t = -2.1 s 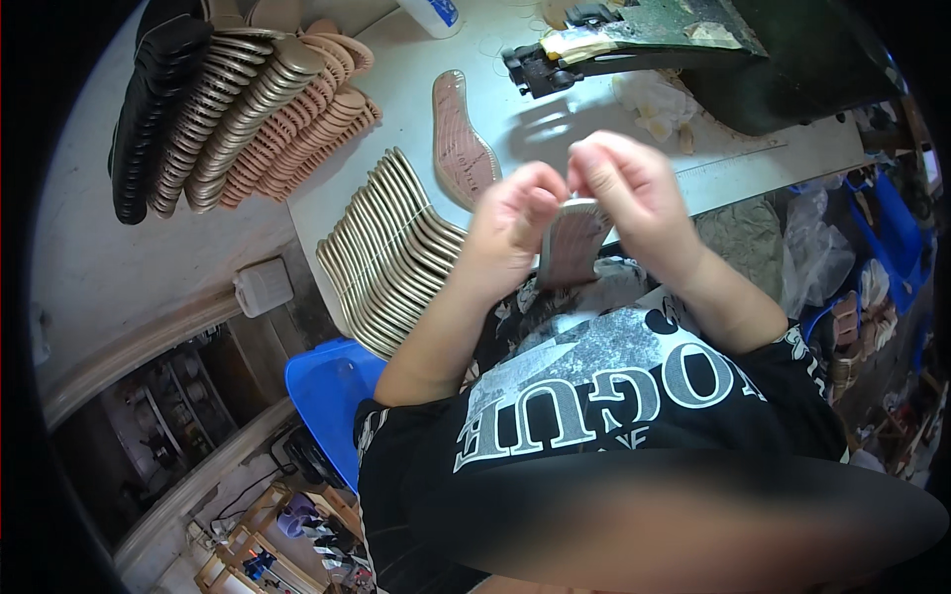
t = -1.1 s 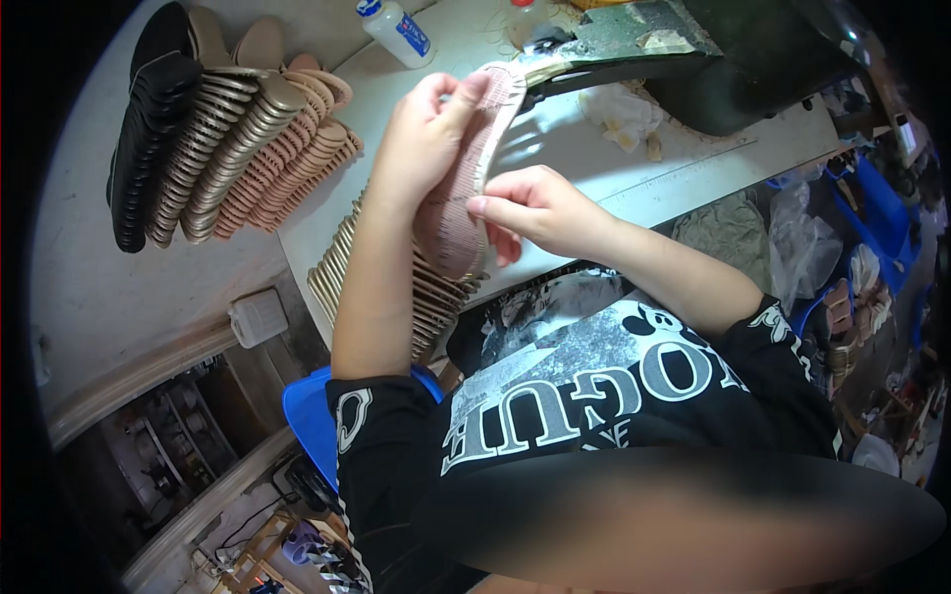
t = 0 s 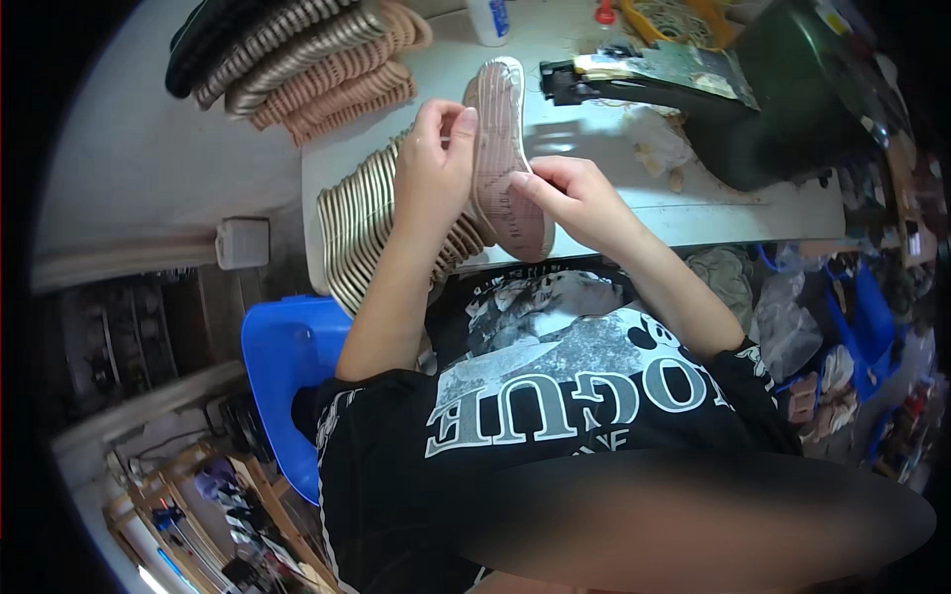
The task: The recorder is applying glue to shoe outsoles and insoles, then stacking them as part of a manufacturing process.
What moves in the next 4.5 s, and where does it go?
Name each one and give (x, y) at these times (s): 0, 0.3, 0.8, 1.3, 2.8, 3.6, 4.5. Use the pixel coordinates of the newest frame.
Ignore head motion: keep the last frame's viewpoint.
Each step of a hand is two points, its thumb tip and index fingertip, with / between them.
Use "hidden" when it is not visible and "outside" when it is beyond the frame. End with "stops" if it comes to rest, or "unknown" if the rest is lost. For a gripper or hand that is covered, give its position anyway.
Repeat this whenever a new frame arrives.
gold-edged insole with pink underside: (504, 160) (505, 153) (582, 130) (602, 141) (489, 157) (503, 168) (464, 176)
gold-edged insole with pink underside: (473, 95) (473, 95) (456, 127) (468, 134) (461, 165) (478, 173) (428, 154)
left hand: (471, 117)/(466, 127) (499, 165)/(493, 147) (497, 170)/(475, 153) (494, 141)/(469, 126) (449, 157)/(494, 148) (421, 189)/(409, 201) (475, 195)/(458, 178)
right hand: (518, 178)/(515, 189) (495, 187)/(494, 142) (577, 173)/(585, 154) (629, 181)/(637, 151) (496, 195)/(494, 146) (530, 223)/(531, 199) (478, 210)/(489, 202)

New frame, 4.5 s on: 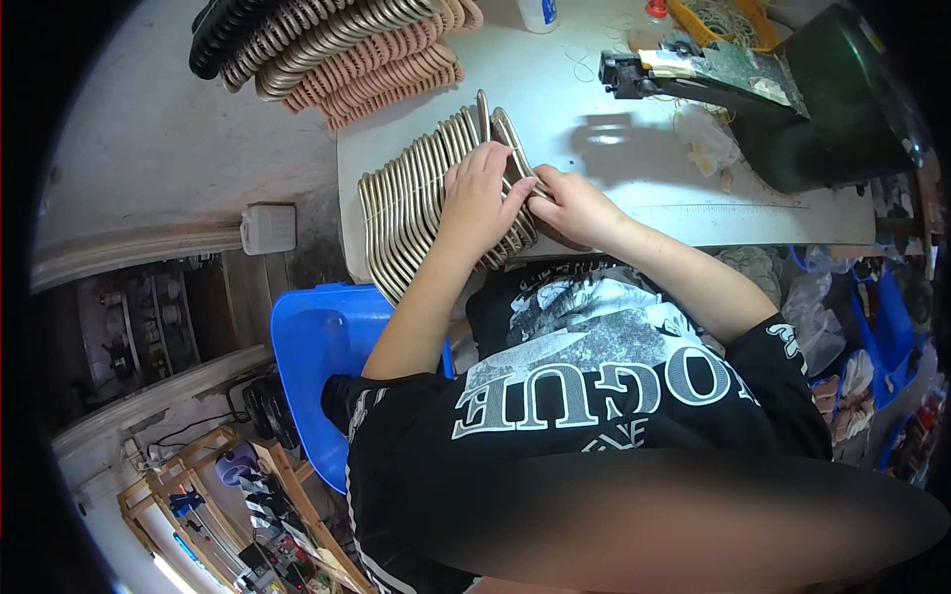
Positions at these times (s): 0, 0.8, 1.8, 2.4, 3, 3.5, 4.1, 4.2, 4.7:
bundle of gold insoles: (434, 205) (434, 205) (451, 202) (453, 197) (408, 211) (423, 178) (376, 209) stops
left hand: (530, 184)/(511, 165) (492, 177)/(481, 169) (412, 208)/(385, 217) (403, 201)/(400, 188) (363, 254)/(352, 251) (368, 220)/(360, 198) (318, 321)/(333, 305) (320, 346)/(332, 333) (354, 575)/(336, 566)
right hand: (531, 199)/(541, 191) (500, 185)/(500, 134) (469, 140)/(472, 89) (523, 188)/(508, 144) (436, 157)/(426, 121) (465, 142)/(467, 110) (250, 269)/(227, 223) (245, 295)/(227, 248) (304, 296)/(285, 280)

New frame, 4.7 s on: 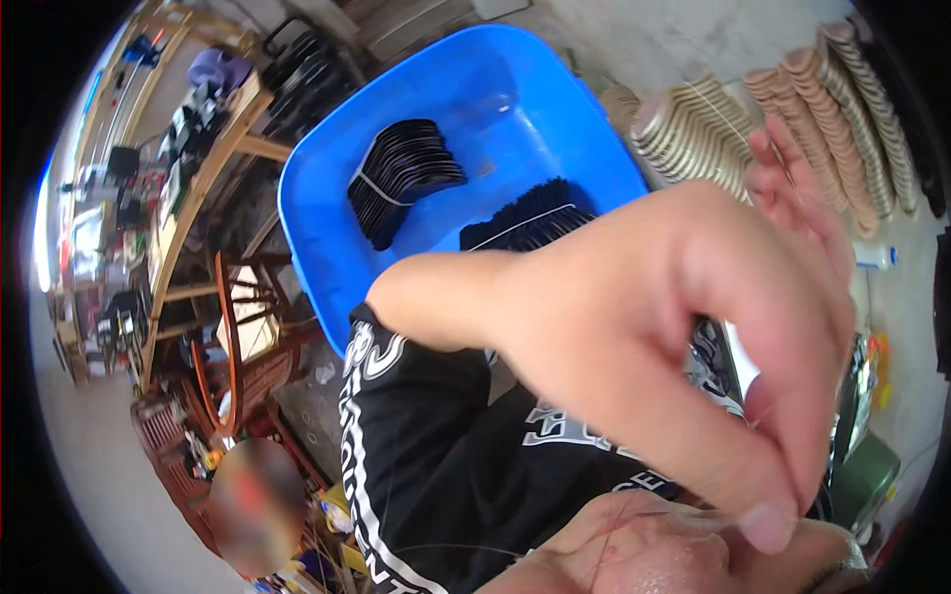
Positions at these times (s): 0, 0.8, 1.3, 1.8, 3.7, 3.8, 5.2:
bundle of black insoles with blue edges: (401, 177) (401, 177) (401, 177) (401, 177) (436, 197) (436, 197) (497, 158)
pale rubber band: (380, 192) (380, 192) (380, 192) (380, 192) (427, 204) (426, 205) (489, 150)
left hand: (719, 520)/(760, 494) (761, 475)/(790, 435) (751, 447)/(781, 409) (640, 361)/(685, 321) (403, 170)/(413, 203) (403, 171)/(415, 196) (459, 165)/(470, 165)
right hand: (808, 192)/(759, 123) (745, 189)/(711, 135) (694, 179)/(664, 130) (547, 169)/(535, 132) (468, 190)/(484, 203) (468, 190)/(486, 201) (507, 162)/(521, 144)

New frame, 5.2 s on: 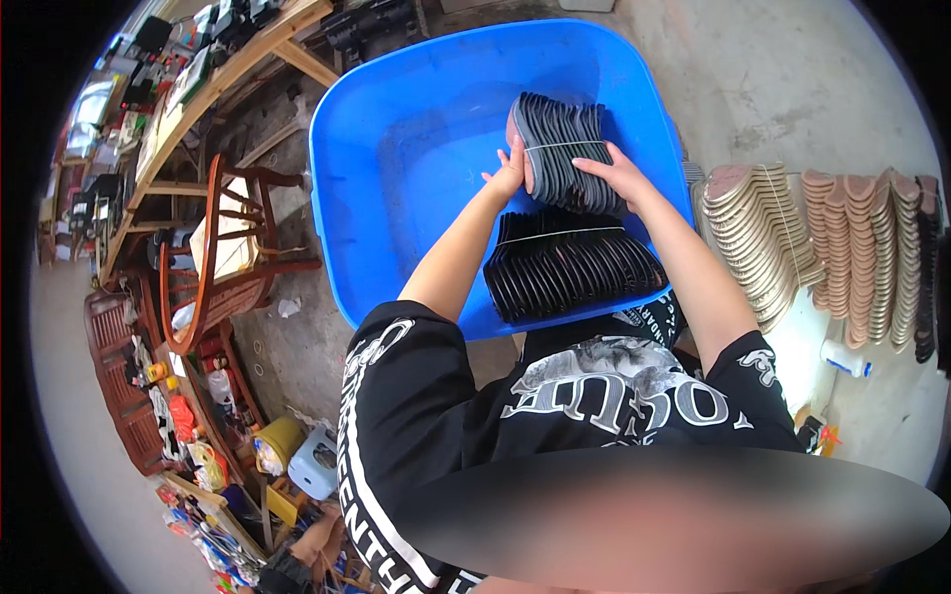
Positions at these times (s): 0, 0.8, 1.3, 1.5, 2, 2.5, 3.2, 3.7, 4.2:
bundle of black insoles with blue edges: (565, 153) (631, 142) (785, 358) (787, 418) (782, 372) (777, 369) (784, 365) (782, 362) (793, 367)
pale rubber band: (565, 144) (638, 136) (766, 376) (765, 422) (780, 365) (785, 349) hidden hidden hidden
left hand: (517, 142)/(521, 144) (554, 103)/(598, 114) (794, 345)/(781, 348) (810, 406)/(787, 407) (796, 327)/(793, 294) (764, 359)/(774, 328) (741, 418)/(764, 403) (741, 419)/(770, 401) (757, 412)/(769, 399)
right hand: (575, 162)/(587, 147) (662, 195)/(679, 147) (752, 422)/(776, 389) (757, 478)/(776, 436) (791, 422)/(770, 395) (775, 376)/(778, 376) (818, 332)/(818, 331) (804, 344)/(802, 346) (763, 411)/(760, 407)

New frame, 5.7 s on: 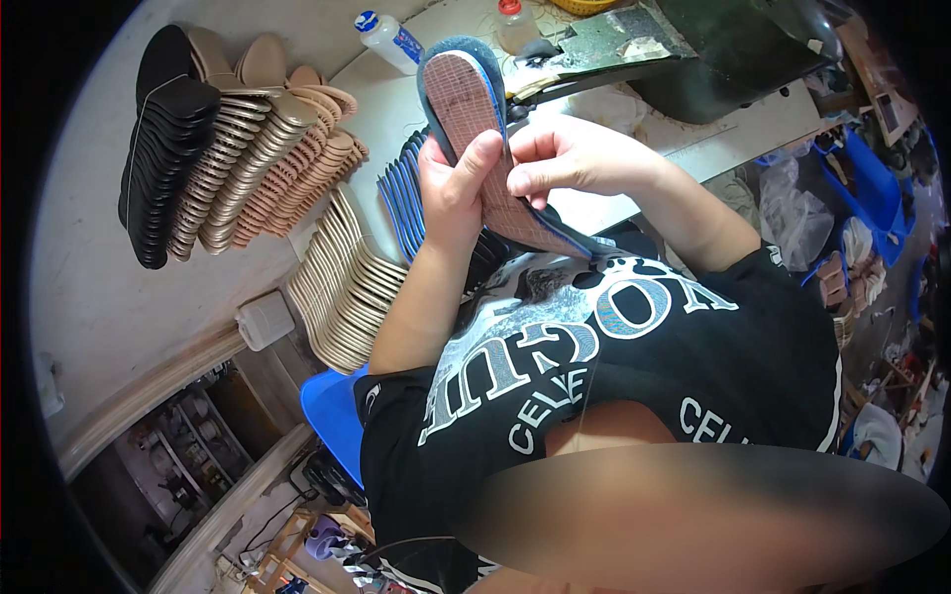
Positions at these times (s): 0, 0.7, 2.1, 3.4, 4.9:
black-edged insole with pink underside: (490, 160) (457, 126) (510, 115) (492, 99) (528, 145)
left hand: (485, 139)/(491, 126) (464, 99)/(452, 90) (497, 55)/(471, 66) (503, 91)/(493, 79) (521, 92)/(496, 146)
right hand: (506, 188)/(508, 198) (557, 146)/(543, 132) (549, 153)/(535, 145) (528, 93)/(504, 107) (554, 127)/(548, 141)

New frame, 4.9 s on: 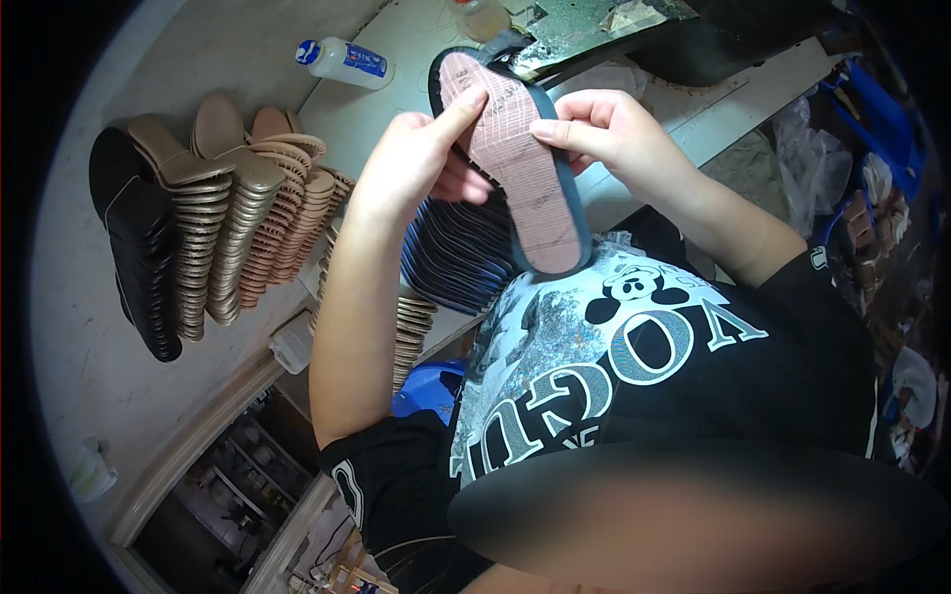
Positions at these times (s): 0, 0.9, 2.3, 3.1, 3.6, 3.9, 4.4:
black-edged insole with pink underside: (514, 156) (494, 107) (443, 178) (524, 115) (433, 180) (372, 198) (411, 190)
left hand: (492, 97)/(479, 159) (417, 64)/(413, 132) (468, 103)/(456, 124) (460, 61)/(427, 120) (306, 186)/(429, 92) (302, 221)/(397, 152) (354, 203)/(421, 172)
right hand: (539, 131)/(537, 145) (525, 141)/(529, 162) (493, 75)/(479, 113) (566, 117)/(554, 126) (483, 172)/(468, 183) (468, 221)/(463, 191) (485, 209)/(482, 192)

